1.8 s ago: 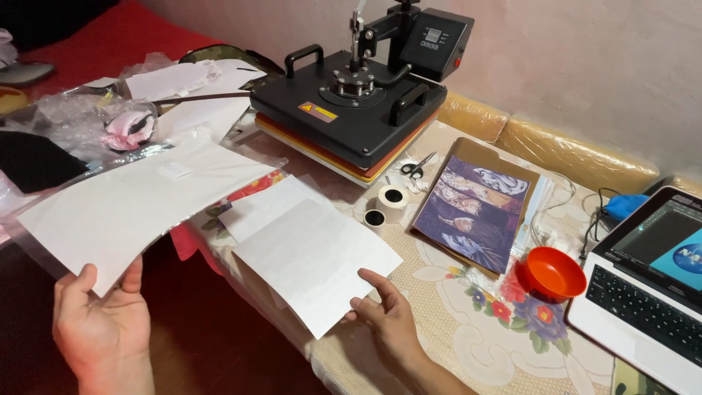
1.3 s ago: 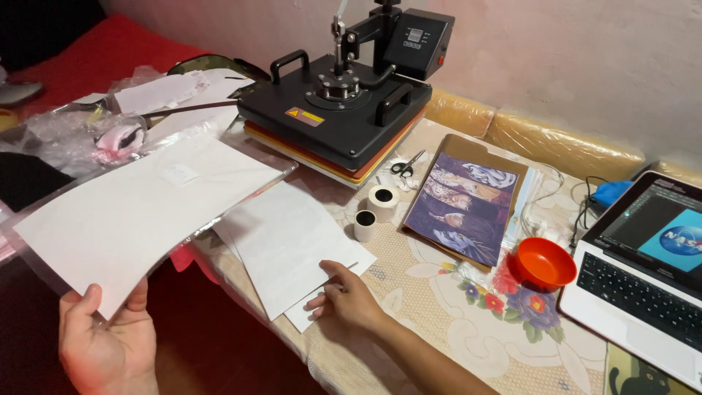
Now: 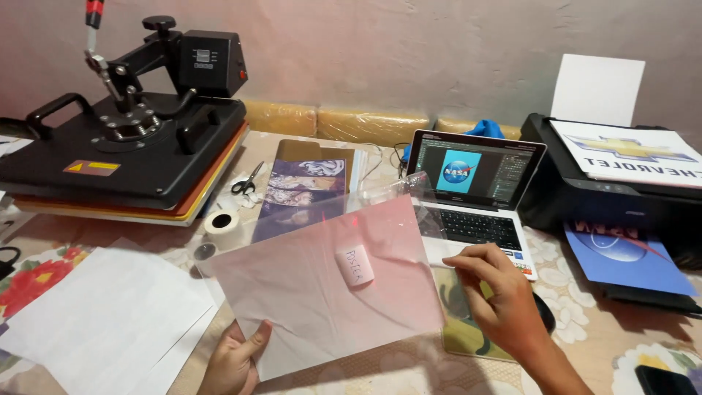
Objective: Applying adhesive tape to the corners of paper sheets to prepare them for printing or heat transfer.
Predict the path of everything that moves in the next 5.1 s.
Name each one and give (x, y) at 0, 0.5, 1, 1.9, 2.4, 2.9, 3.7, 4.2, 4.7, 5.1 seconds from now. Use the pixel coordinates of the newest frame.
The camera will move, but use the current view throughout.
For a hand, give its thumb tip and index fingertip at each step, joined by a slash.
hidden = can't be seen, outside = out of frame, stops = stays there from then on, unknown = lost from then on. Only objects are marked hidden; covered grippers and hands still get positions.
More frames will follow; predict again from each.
labeled clear plastic sleeve of white blanks: (327, 285) (375, 286) (377, 293) (381, 301) (379, 304) (375, 315) (121, 275) outside (10, 318) (110, 282)
glossy white rigid blank panel: hidden hidden hidden hidden hidden (376, 321) (510, 258) (503, 296) (496, 335) (529, 324)
left hand: (265, 322)/(266, 301) (297, 302)/(300, 295) (298, 307)/(307, 291) (298, 312)/(309, 300) (298, 319)/(306, 308) (285, 321)/(261, 334) (52, 288)/(56, 323) outside outside (313, 311)/(323, 297)
right hand: (466, 278)/(446, 263) (467, 301)/(461, 285) (470, 315)/(466, 299) (471, 314)/(481, 300) (465, 323)/(477, 306) (473, 326)/(460, 317) (585, 288)/(587, 289) unknown

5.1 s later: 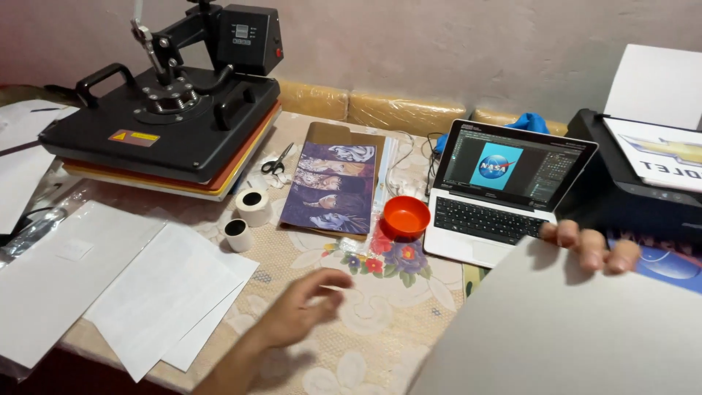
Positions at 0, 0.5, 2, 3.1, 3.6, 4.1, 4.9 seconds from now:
glossy white rigid blank panel: (570, 335) (544, 317) (435, 345) (438, 337) stops
purple anime print sheet with white back: (331, 187) (331, 187) (331, 187) (331, 187) (329, 184) (347, 173) (419, 285)
left hand: (339, 297)/(349, 284) (424, 312)/(420, 307) (395, 358)/(377, 325) (371, 236)/(364, 231) (353, 216)/(348, 222) (349, 158)/(337, 154) (447, 178)/(437, 172)
right hand: (656, 269)/(629, 249) (675, 179)/(527, 147) (464, 342)/(484, 299) (469, 335)/(477, 317) (470, 335)/(477, 319) (469, 334)/(476, 321) (467, 374)/(449, 313)

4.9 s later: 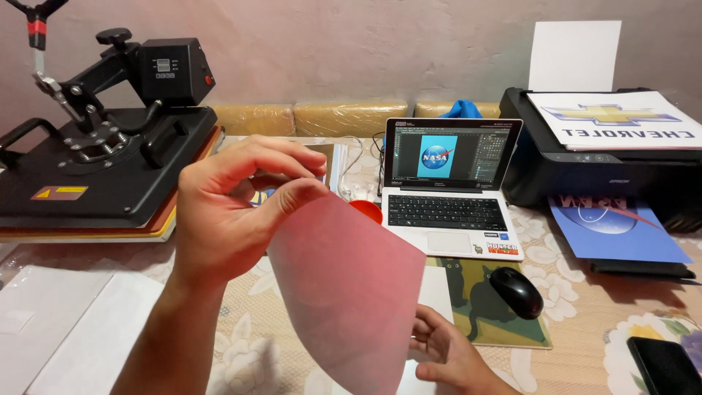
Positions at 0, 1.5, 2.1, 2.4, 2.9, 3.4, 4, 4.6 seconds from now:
glossy white rigid blank panel: (432, 302) hidden (396, 327) (399, 299) (394, 264) (391, 254) hidden hidden
purple anime print sheet with white back: (349, 287) (396, 329) (396, 325) (397, 300) (392, 265) (389, 255) (390, 327) (396, 330)
right hand: (418, 364)/(402, 306) (389, 262)/(378, 248) (393, 272)/(387, 249) (400, 241)/(386, 218) (429, 266)/(442, 242) (429, 276)/(443, 255) (427, 332)/(459, 308) (433, 267)/(432, 252)

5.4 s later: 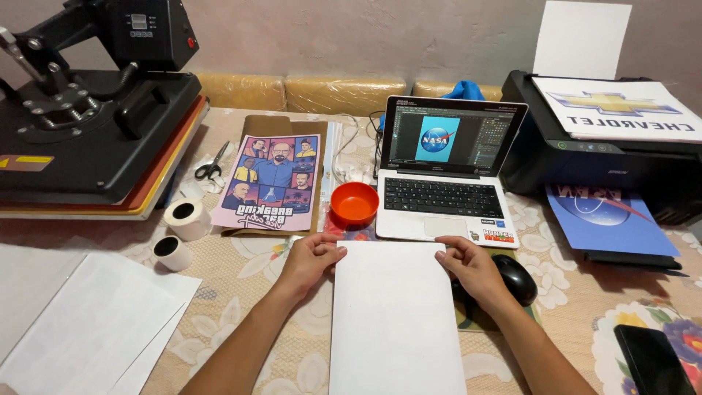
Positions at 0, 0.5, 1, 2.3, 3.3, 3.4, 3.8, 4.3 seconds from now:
left hand: (346, 251)/(344, 239) (348, 244)/(345, 235) (354, 279)/(360, 256) (344, 277)/(346, 250) (340, 263)/(337, 245) (333, 255)/(332, 236) (343, 266)/(346, 253) (346, 255)/(350, 245)
right hand: (439, 255)/(437, 240) (442, 253)/(443, 237) (454, 247)/(456, 231) (439, 275)/(441, 261) (429, 288)/(430, 276) (425, 295)/(424, 278) (432, 282)/(440, 244) (465, 269)/(461, 248)

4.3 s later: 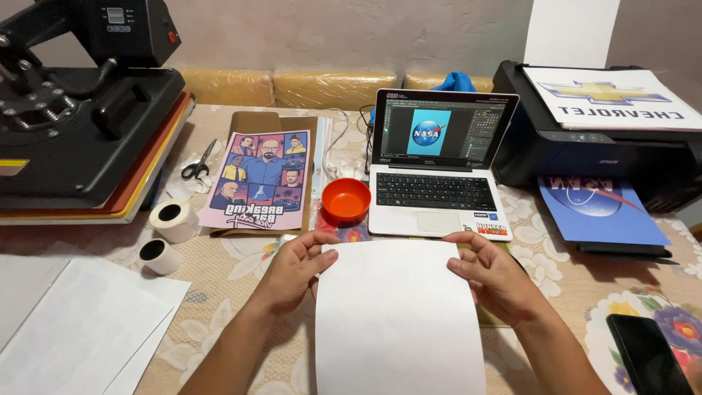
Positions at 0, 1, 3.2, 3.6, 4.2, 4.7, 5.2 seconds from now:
purple anime print sheet with white back: (397, 318) (380, 327) stops
left hand: (335, 252)/(339, 242) (335, 271)/(337, 255) (342, 272)/(335, 261) (343, 273)/(335, 262) (341, 273)/(333, 262) (341, 248)/(333, 235) (344, 217)/(337, 203)
right hand: (456, 262)/(452, 241) (425, 284)/(420, 261) unknown

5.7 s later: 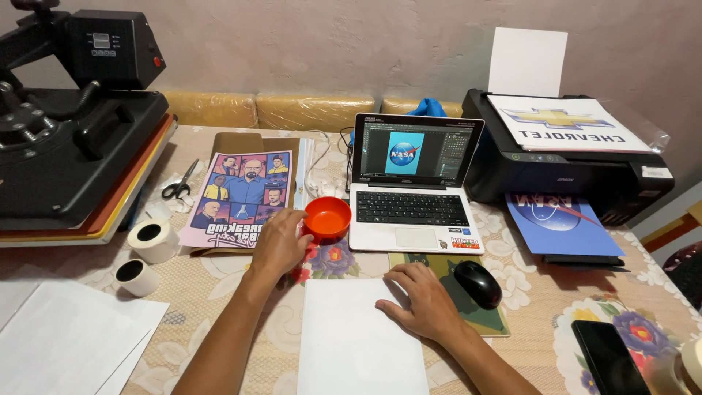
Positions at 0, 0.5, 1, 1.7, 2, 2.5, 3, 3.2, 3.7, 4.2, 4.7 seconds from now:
small white tape roll: (136, 276) (136, 276) (136, 276) hidden hidden hidden (345, 268) (379, 284) (390, 281) (398, 283) (386, 284)
left hand: (311, 238)/(306, 214) (305, 239)/(315, 213) (289, 253)/(280, 220) (138, 249)/(145, 249) (148, 271)/(154, 268) (157, 267)/(160, 254) (337, 274)/(335, 252) (372, 290)/(370, 267) (394, 301)/(376, 257) (411, 334)/(393, 298) (390, 309)/(386, 289)
right hand: (378, 304)/(385, 280) (379, 304)/(385, 280) (378, 305)/(385, 280) (379, 305)/(385, 282) (379, 305)/(385, 281) (379, 305)/(385, 281) (381, 303)/(388, 273) (379, 308)/(392, 267) (391, 298)/(397, 269) (399, 303)/(402, 274) (404, 300)/(408, 288)

